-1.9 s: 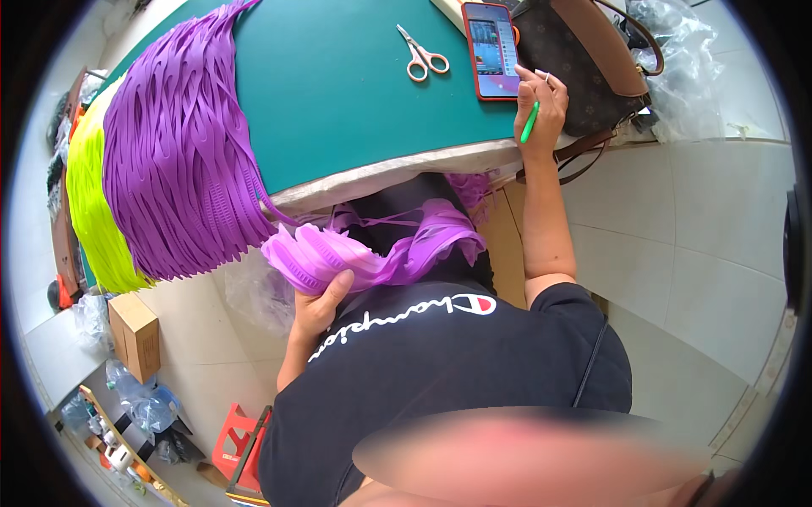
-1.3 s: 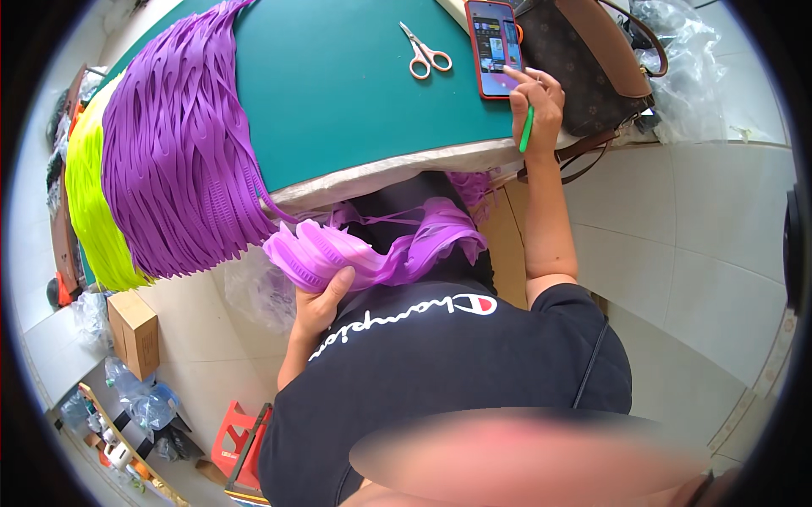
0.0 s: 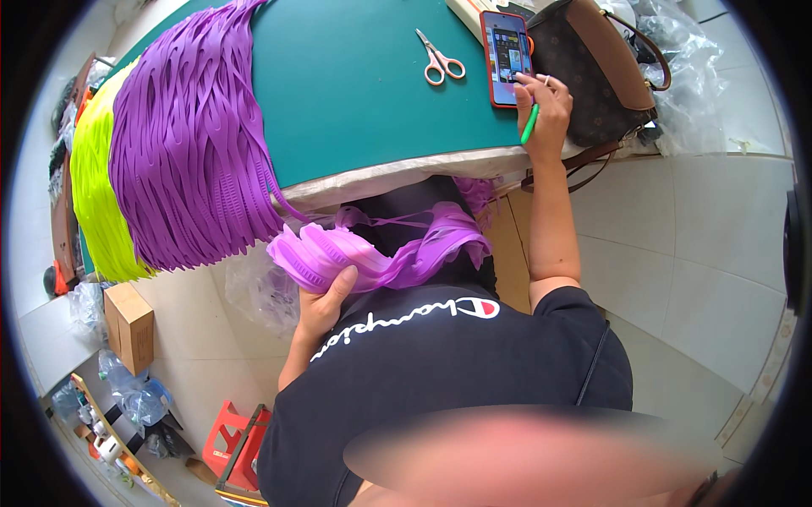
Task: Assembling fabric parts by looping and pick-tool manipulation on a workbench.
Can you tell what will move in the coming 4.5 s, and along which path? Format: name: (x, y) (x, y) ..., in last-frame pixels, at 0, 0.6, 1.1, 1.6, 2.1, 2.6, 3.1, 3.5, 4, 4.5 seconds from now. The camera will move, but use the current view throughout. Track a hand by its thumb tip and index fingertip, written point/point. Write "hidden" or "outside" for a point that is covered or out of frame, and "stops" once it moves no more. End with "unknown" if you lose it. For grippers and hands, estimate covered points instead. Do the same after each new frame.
purple rubber strap sheet: (370, 257) (368, 256) (361, 234) (361, 216) (341, 212) (373, 236) (372, 238) (381, 235) (363, 236) (360, 237)
green-handled pick tool: (529, 123) (525, 113) (458, 209) (508, 187) (449, 175) (447, 193) (436, 200) (439, 200) (440, 186) (435, 198)
left hand: (349, 273)/(346, 247) (345, 266)/(341, 238) (352, 244)/(347, 185) (295, 191)/(320, 168) (306, 203)/(305, 175) (357, 223)/(380, 199) (339, 225)/(366, 200) (351, 222)/(357, 204) (367, 219)/(363, 202) (370, 225)/(356, 204)
right hand: (516, 86)/(525, 88) (510, 80)/(523, 82) (431, 206)/(440, 193) (448, 172)/(485, 172) (391, 171)/(425, 165) (384, 191)/(426, 180) (377, 198)/(418, 188) (389, 191)/(420, 183) (401, 203)/(396, 197) (393, 205)/(393, 198)

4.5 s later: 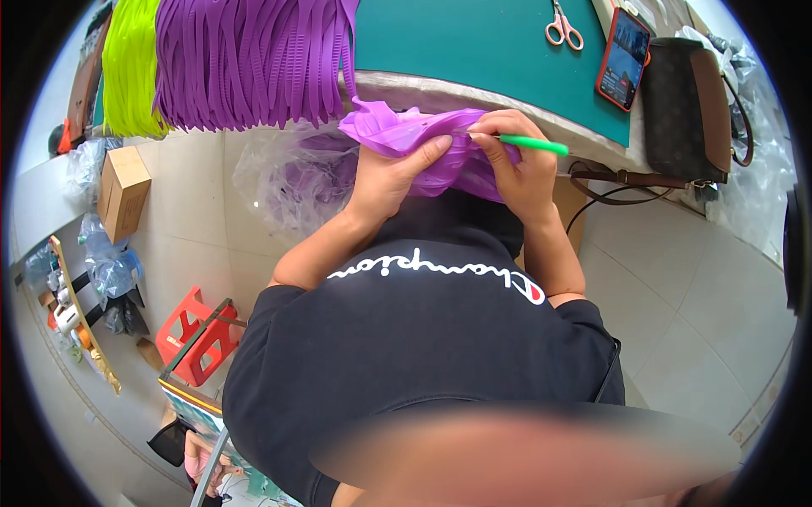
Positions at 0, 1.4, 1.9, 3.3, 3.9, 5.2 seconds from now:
purple rubber strap sheet: (429, 150) (450, 159) (435, 162) (467, 178) (518, 165) (520, 158)
green-handled pick tool: (527, 143) (703, 318) (717, 304) (524, 234) (582, 262) (572, 218)
left hand: (445, 142)/(435, 115) (393, 118)/(399, 114) (362, 116)/(368, 112) (509, 193)/(515, 164) (522, 158)/(534, 144) (525, 145)/(531, 125)
right hand: (481, 131)/(483, 124) (715, 303)/(713, 314) (728, 291)/(725, 299) (526, 194)/(533, 201) (544, 203)/(577, 229) (540, 171)/(545, 164)

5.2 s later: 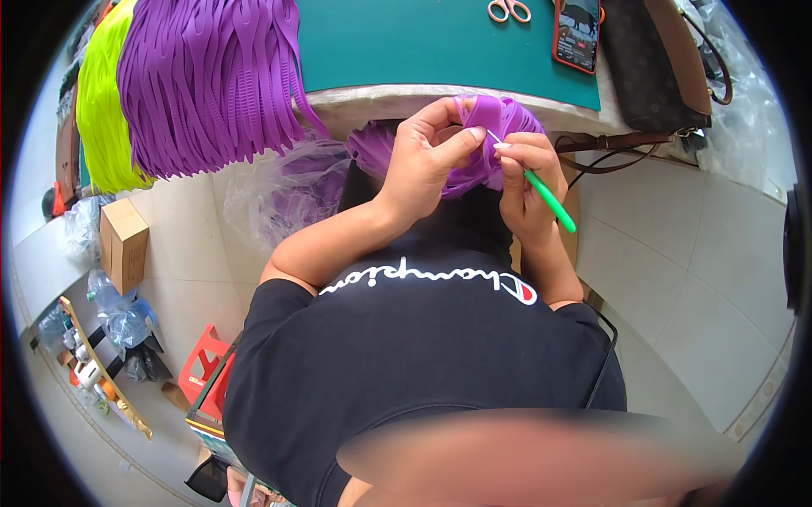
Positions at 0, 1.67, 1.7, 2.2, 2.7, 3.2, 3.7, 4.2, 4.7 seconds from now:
purple rubber strap sheet: (480, 146) (482, 151) (482, 151) (480, 154) (478, 150) (450, 160) (440, 153) (400, 173) (396, 164)
green-handled pick tool: (546, 196) (564, 167) (564, 167) (559, 168) (580, 181) (575, 175) (520, 169) (637, 223) (542, 167)
left hand: (482, 131)/(485, 109) (490, 143)/(492, 117) (490, 143)/(492, 116) (488, 141)/(488, 112) (470, 136)/(470, 104) (390, 136)/(373, 186) (379, 149)/(390, 155) (343, 226)/(342, 157) (324, 213)/(359, 109)
right hand: (502, 154)/(507, 147) (506, 127)/(531, 137) (506, 127)/(531, 137) (503, 128)/(527, 139) (531, 127)/(557, 148) (543, 133)/(563, 153) (501, 142)/(522, 155) (622, 169)/(622, 183) (511, 124)/(539, 139)

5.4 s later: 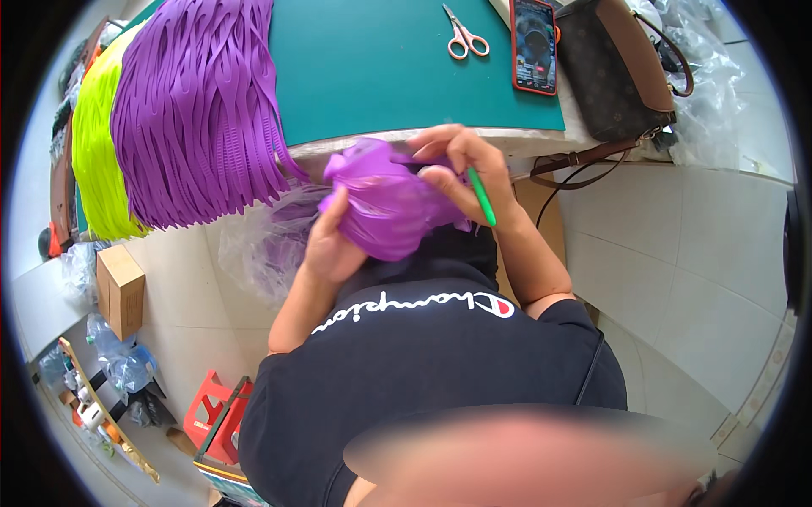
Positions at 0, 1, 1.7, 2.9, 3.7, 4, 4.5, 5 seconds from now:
purple rubber strap sheet: (391, 200) (354, 174) (359, 170) (377, 173) (396, 180) (387, 180) (383, 176) (385, 173)
green-handled pick tool: (480, 194) (465, 150) (467, 148) (529, 194) (600, 212) (544, 195) (475, 163) (487, 163)
left hand: (337, 188)/(377, 173) (371, 182)/(361, 146) (380, 179)/(366, 140) (366, 165)/(359, 143) (366, 190)/(361, 155) (382, 188)/(379, 163) (391, 184)/(389, 162) (397, 188)/(393, 162)
right hand: (425, 177)/(459, 172) (413, 165)/(412, 158) (415, 159)/(414, 155) (523, 135)/(514, 136) (578, 192)/(578, 193) (503, 171)/(487, 148) (433, 167)/(430, 168) (434, 155)/(438, 152)

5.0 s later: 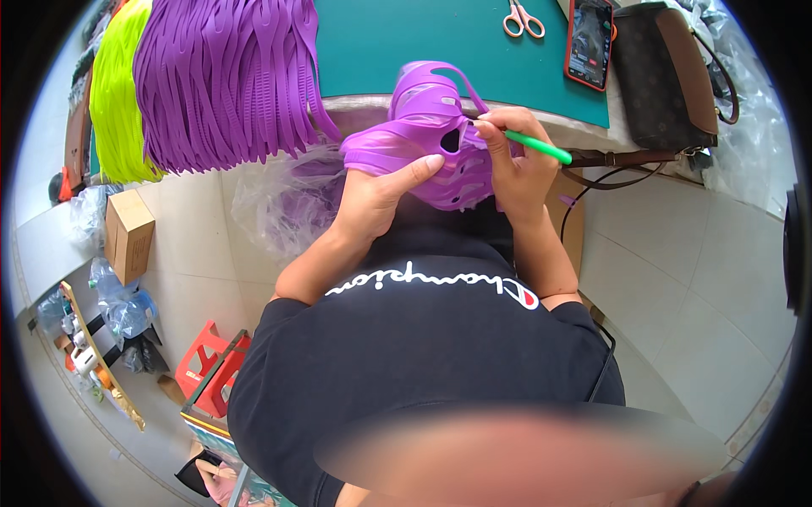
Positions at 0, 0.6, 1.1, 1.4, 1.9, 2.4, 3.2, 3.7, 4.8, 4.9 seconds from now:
green-handled pick tool: (533, 144) (543, 168) (717, 295) (628, 217) (526, 147) (523, 162) (503, 183) (494, 190) (620, 189) (584, 184)
left hand: (436, 155)/(435, 128) (428, 140)/(432, 117) (369, 121)/(372, 98) (411, 152)/(409, 114) (435, 162)/(435, 124) (438, 163)/(435, 124) (443, 150)/(444, 123) (435, 141)/(444, 123) (427, 172)/(420, 121) (434, 171)/(424, 120)
right hand: (480, 127)/(484, 125) (534, 118)/(531, 119) (729, 272)/(722, 263) (616, 182)/(611, 180) (483, 154)/(475, 149) (463, 159)/(469, 150) (481, 133)/(488, 128) (461, 152)/(473, 137) (591, 151)/(587, 136) (541, 156)/(530, 145)

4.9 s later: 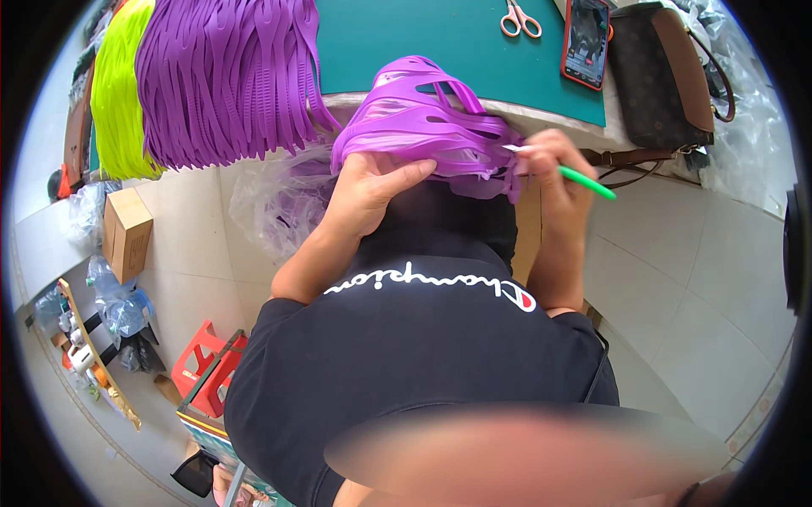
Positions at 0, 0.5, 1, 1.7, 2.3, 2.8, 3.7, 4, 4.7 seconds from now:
purple rubber strap sheet: (425, 129) (417, 123) (417, 123) (419, 123) (425, 127) (422, 142) (306, 234) (332, 181) (381, 160)
green-handled pick tool: (581, 180) (526, 159) (541, 157) (551, 156) (608, 193) (703, 304) (485, 217) (582, 226) (505, 167)
left hand: (431, 165)/(422, 116) (446, 166)/(435, 117) (448, 165)/(438, 127) (447, 168)/(438, 130) (442, 167)/(429, 116) (392, 178)/(377, 123) (199, 322)/(209, 224) (224, 236)/(245, 98) (391, 144)/(379, 119)
right hand: (538, 152)/(527, 141) (470, 159)/(474, 152) (490, 153)/(486, 148) (497, 144)/(499, 141) (615, 138)/(602, 137) (722, 287)/(721, 281) (458, 200)/(469, 187) (551, 187)/(555, 180) (444, 128)/(434, 88)

